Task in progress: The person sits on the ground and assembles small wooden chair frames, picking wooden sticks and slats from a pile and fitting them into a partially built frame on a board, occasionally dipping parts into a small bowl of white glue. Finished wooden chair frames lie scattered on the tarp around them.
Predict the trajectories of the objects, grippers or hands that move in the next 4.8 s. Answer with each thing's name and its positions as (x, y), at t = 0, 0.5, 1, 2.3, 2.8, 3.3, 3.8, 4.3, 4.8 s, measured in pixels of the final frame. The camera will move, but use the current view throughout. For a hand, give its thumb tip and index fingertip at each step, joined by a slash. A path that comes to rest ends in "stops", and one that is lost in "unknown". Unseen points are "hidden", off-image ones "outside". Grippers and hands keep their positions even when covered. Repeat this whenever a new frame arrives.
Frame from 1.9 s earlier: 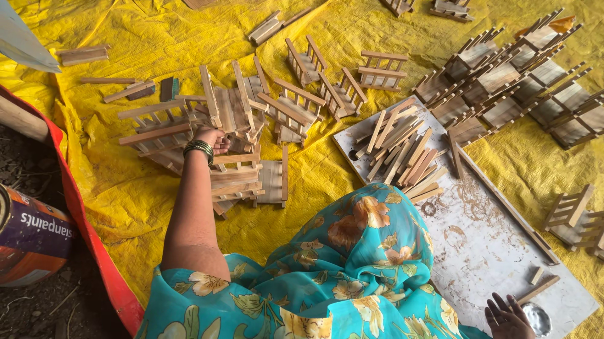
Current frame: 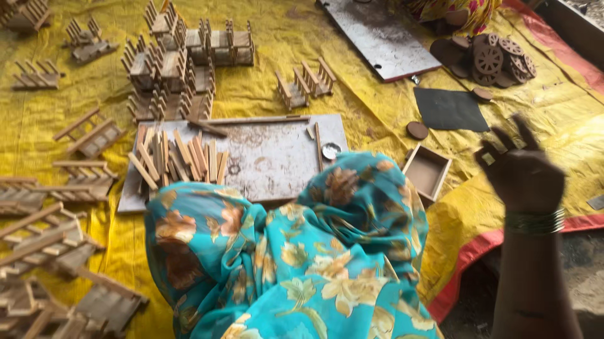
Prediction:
wooden base with upright pegs: (241, 42) (241, 42) (241, 42) (243, 44) (244, 48) (252, 53) (281, 112) (287, 154) (279, 162)
right hand: (533, 156)/(521, 122) outside (345, 11)/(334, 10) (248, 43)/(245, 49) (244, 39)/(238, 45) (249, 44)/(250, 47) (286, 128)/(287, 127) (284, 158)/(289, 160) (288, 164)/(276, 170)

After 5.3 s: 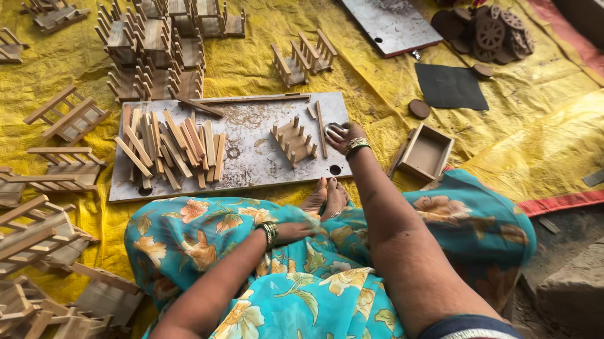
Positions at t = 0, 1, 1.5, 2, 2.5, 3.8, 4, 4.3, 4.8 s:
left hand: (311, 236)/(328, 235) (294, 222)/(293, 217) (313, 219)/(324, 215) (284, 204)/(277, 201) (277, 154)/(275, 155) (186, 137)/(187, 140) (249, 136)/(249, 144) (280, 146)/(280, 150) (228, 142)/(222, 142)
right hand: (339, 116)/(329, 117) (346, 63)/(344, 63) (338, 124)/(337, 115) (316, 134)/(320, 126) (317, 119)/(317, 119) (309, 135)/(314, 123) (309, 132)/(312, 123) (306, 141)/(307, 133) (316, 132)/(318, 122)

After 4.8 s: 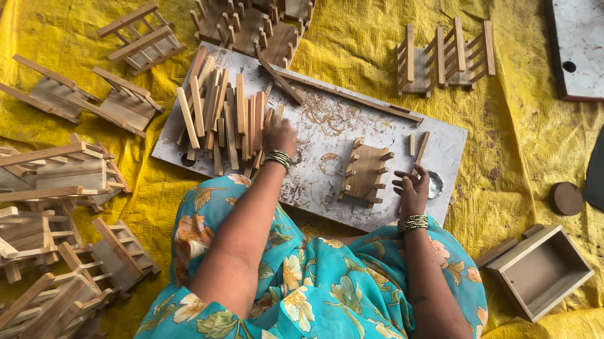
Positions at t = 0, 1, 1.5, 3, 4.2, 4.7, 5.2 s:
pale wooden stick: (275, 130) (327, 160) (325, 164) (325, 164) (325, 164) (325, 164) (326, 158)
reddish wooden stick: (259, 121) (259, 121) (259, 117) (315, 151) (318, 158) stops
left hand: (294, 131)/(287, 126) (324, 157)/(314, 139) (263, 133)/(254, 128) (307, 167)/(309, 148) (312, 178)/(320, 145) (313, 178)/(318, 145) (327, 175)/(316, 144)

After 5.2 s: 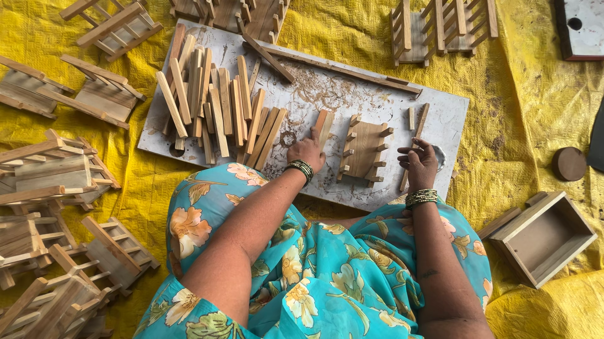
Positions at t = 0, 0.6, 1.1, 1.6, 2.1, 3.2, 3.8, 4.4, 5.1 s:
pale wooden stick: (323, 137) (312, 126) stops
reddish wooden stick: (315, 134) (306, 121) (306, 122) (298, 120) (259, 109) (285, 111) (305, 111) (309, 111) (312, 109)
left hand: (324, 155)/(311, 124) (316, 140)/(297, 113) (305, 141)/(298, 123) (301, 136)/(289, 113) (271, 122)/(267, 114) (294, 118)/(290, 112) (310, 123)/(305, 116) stops
right hand: (411, 146)/(412, 133) (410, 148)/(412, 135) (410, 149)/(412, 135) (420, 149)/(425, 134) (431, 178)/(428, 153) (439, 174)/(439, 148) (384, 136)/(366, 118) (382, 133)/(360, 114) (384, 143)/(366, 125)

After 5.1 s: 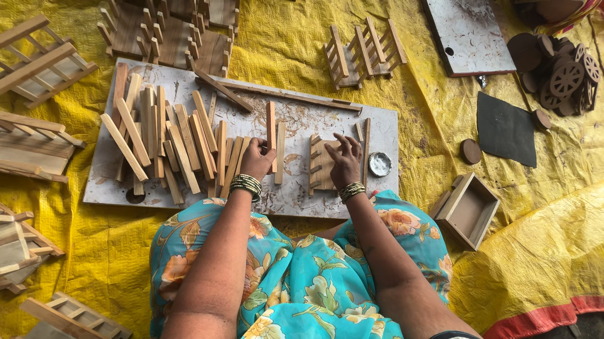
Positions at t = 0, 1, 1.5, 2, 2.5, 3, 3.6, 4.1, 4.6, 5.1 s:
reddish wooden stick: (272, 136) (268, 136) (269, 136) (264, 137) (253, 142) (256, 142) (264, 139) stops
left hand: (277, 147)/(269, 142) (275, 148)/(267, 142) (274, 148)/(266, 142) (271, 147)/(262, 141) (260, 150)/(254, 143) (263, 151)/(255, 144) (270, 149)/(261, 144) stops
right hand: (342, 157)/(324, 143) (334, 169)/(314, 148) (339, 164)/(322, 148) (351, 149)/(331, 135) (391, 185)/(379, 166) (389, 179)/(376, 160) (368, 166)/(359, 151) (339, 166)/(317, 154) (335, 170)/(319, 157) (340, 165)/(321, 148)

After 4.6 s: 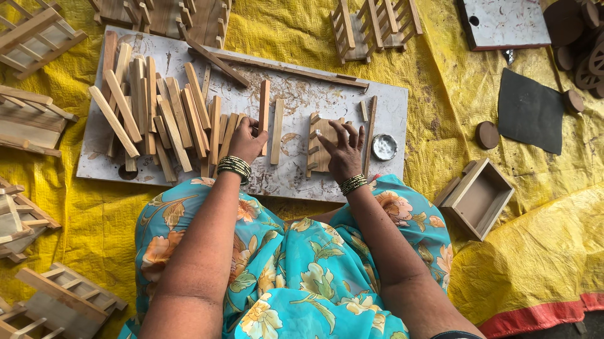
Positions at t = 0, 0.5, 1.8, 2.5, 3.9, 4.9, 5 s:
reddish wooden stick: (264, 117) (264, 116) (263, 115) (261, 115) (235, 145) (258, 150) (258, 151)
left hand: (268, 130)/(260, 124) (268, 131)/(260, 124) (267, 128)/(259, 123) (266, 127)/(257, 121) (241, 157)/(240, 149) (267, 162)/(265, 154) (267, 162)/(265, 153)
right hand: (336, 150)/(319, 136) (342, 145)/(321, 127) (336, 167)/(318, 148) (354, 144)/(338, 138) (394, 154)/(393, 125) (329, 153)/(313, 135) (328, 153)/(311, 132)

